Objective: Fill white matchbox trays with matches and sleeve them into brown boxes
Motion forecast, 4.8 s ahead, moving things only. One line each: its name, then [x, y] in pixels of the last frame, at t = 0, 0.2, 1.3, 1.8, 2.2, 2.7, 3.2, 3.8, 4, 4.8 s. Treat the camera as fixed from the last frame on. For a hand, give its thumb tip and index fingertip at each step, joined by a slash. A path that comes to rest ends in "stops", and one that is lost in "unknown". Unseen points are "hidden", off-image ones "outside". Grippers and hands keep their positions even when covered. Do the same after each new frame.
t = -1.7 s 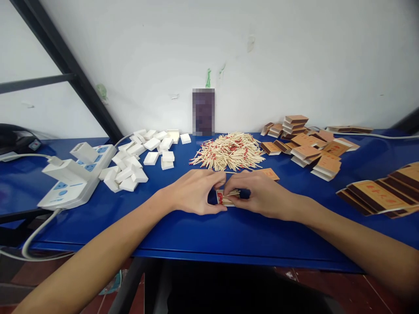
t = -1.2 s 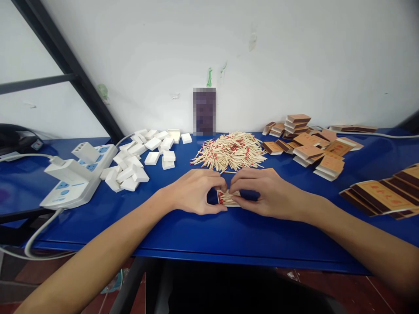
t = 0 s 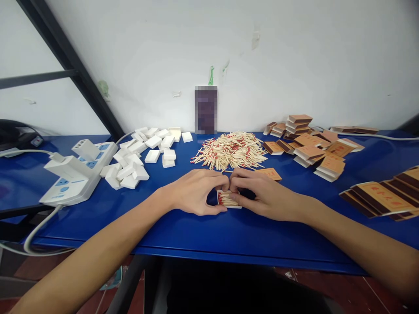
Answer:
white matchbox tray with matches: [228, 200] [229, 198] [234, 214] stops
left hand: [227, 210]/[222, 195] [227, 210]/[218, 192] [208, 172]/[211, 171] [219, 181]/[219, 181] [218, 180]/[222, 181] [205, 170]/[213, 168] [210, 177]/[218, 179] [208, 171]/[215, 169] [209, 173]/[216, 172] [215, 179]/[216, 182]
right hand: [232, 196]/[236, 201] [231, 196]/[231, 198] [237, 177]/[223, 172] [232, 178]/[224, 173] [234, 180]/[225, 180] [234, 182]/[230, 179] [242, 187]/[227, 190] [233, 177]/[228, 177] [229, 181]/[227, 179] [233, 180]/[226, 182]

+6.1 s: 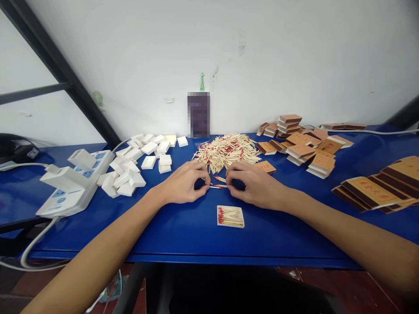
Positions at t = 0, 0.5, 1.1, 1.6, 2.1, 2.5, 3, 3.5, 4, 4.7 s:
small bunch of red-tipped matches: [219, 186] [223, 179] [222, 194] stops
left hand: [206, 187]/[208, 188] [201, 177]/[200, 179] [205, 179]/[206, 177] [212, 183]/[218, 183] [205, 182]/[218, 182] [207, 181]/[219, 183] [214, 183]/[217, 184] [212, 182]/[214, 179] [210, 181]/[212, 184] [211, 180]/[209, 181]
right hand: [230, 186]/[229, 188] [224, 180]/[224, 180] [227, 183]/[223, 185] [236, 172]/[236, 174] [236, 175]/[237, 178] [233, 174]/[227, 174] [234, 182]/[235, 185] [237, 175]/[232, 175] [240, 171]/[236, 172] [240, 169]/[235, 166]

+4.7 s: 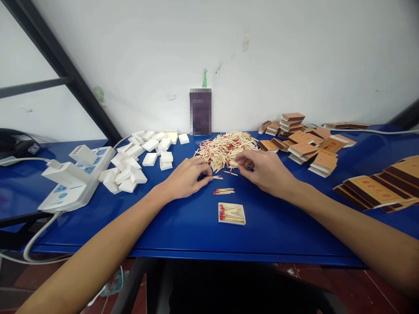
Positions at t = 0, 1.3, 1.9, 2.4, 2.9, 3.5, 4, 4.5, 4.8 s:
left hand: [213, 177]/[210, 179] [213, 177]/[211, 175] [203, 179]/[202, 180] [207, 179]/[206, 181] [212, 178]/[212, 182] [211, 189]/[221, 185] [220, 187]/[219, 187] [220, 188]/[217, 187] [223, 198]/[223, 196]
right hand: [241, 166]/[236, 164] [229, 181]/[228, 184] [228, 181]/[227, 185] [229, 182]/[223, 186] [228, 182]/[222, 185] [227, 182]/[223, 186] [224, 188]/[224, 189] [226, 188]/[224, 192] [231, 196]/[231, 202]

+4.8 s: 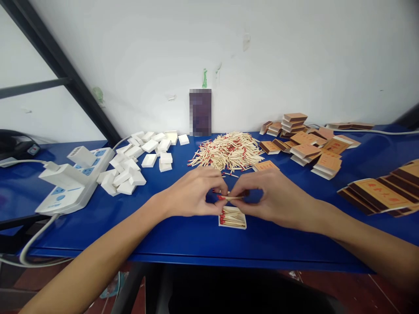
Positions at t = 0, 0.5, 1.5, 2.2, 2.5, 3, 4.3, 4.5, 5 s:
white matchbox tray with matches: [232, 217] [230, 215] [227, 207] stops
small bunch of red-tipped matches: [229, 198] [230, 213] hidden hidden hidden hidden hidden hidden hidden
red-tipped match: hidden [228, 193] [221, 189] [215, 188] [226, 192] hidden hidden hidden hidden
left hand: [223, 201]/[223, 198] [229, 226]/[224, 210] [215, 189]/[215, 190] [210, 188]/[206, 190] [218, 196]/[215, 197] [228, 222]/[221, 199] [213, 182]/[214, 181] [214, 185]/[216, 185] [212, 188]/[213, 189]
right hand: [232, 200]/[231, 205] [229, 215]/[229, 220] [235, 207]/[240, 211] [235, 203]/[235, 205] [239, 182]/[241, 185] [234, 200]/[237, 200] [235, 179]/[234, 181] [235, 182]/[235, 186] [234, 185]/[232, 188]

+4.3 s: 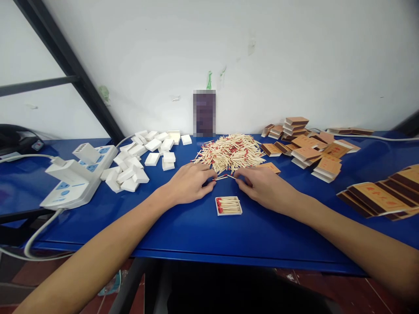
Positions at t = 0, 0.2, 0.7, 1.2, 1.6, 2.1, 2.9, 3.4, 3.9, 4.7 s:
small bunch of red-tipped matches: [221, 178] [223, 182] [224, 185] stops
left hand: [215, 182]/[216, 181] [217, 184]/[218, 185] [214, 188]/[215, 188] [213, 184]/[218, 186] [210, 184]/[209, 185] [210, 182]/[205, 186] [211, 180]/[221, 181] [212, 179]/[216, 182] [214, 180]/[215, 183] [223, 176]/[222, 179]
right hand: [237, 180]/[235, 182] [237, 182]/[237, 186] [236, 185]/[234, 189] [236, 184]/[235, 187] [236, 182]/[238, 186] [242, 174]/[235, 167] [238, 167]/[235, 168] [241, 172]/[238, 174] [240, 174]/[236, 172] [236, 165]/[234, 168]

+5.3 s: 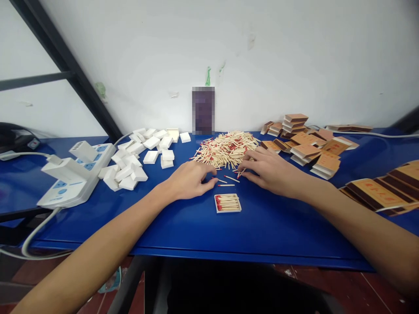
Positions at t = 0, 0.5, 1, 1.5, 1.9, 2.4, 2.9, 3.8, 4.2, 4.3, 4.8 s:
left hand: [216, 180]/[215, 180] [214, 171]/[214, 177] [210, 174]/[204, 181] [220, 187]/[213, 180] [213, 178]/[200, 183] [208, 180]/[204, 183] [210, 178]/[213, 177] [212, 177]/[219, 172] [212, 177]/[220, 176] [210, 178]/[219, 180] [217, 182]/[219, 183]
right hand: [242, 173]/[241, 173] [236, 175]/[238, 178] [229, 180]/[227, 181] [227, 180]/[225, 182] [257, 174]/[249, 174] [233, 181]/[230, 182] [233, 180]/[234, 184] [226, 183]/[226, 184] [227, 182]/[227, 184] [228, 181]/[227, 184] [226, 181]/[222, 181]

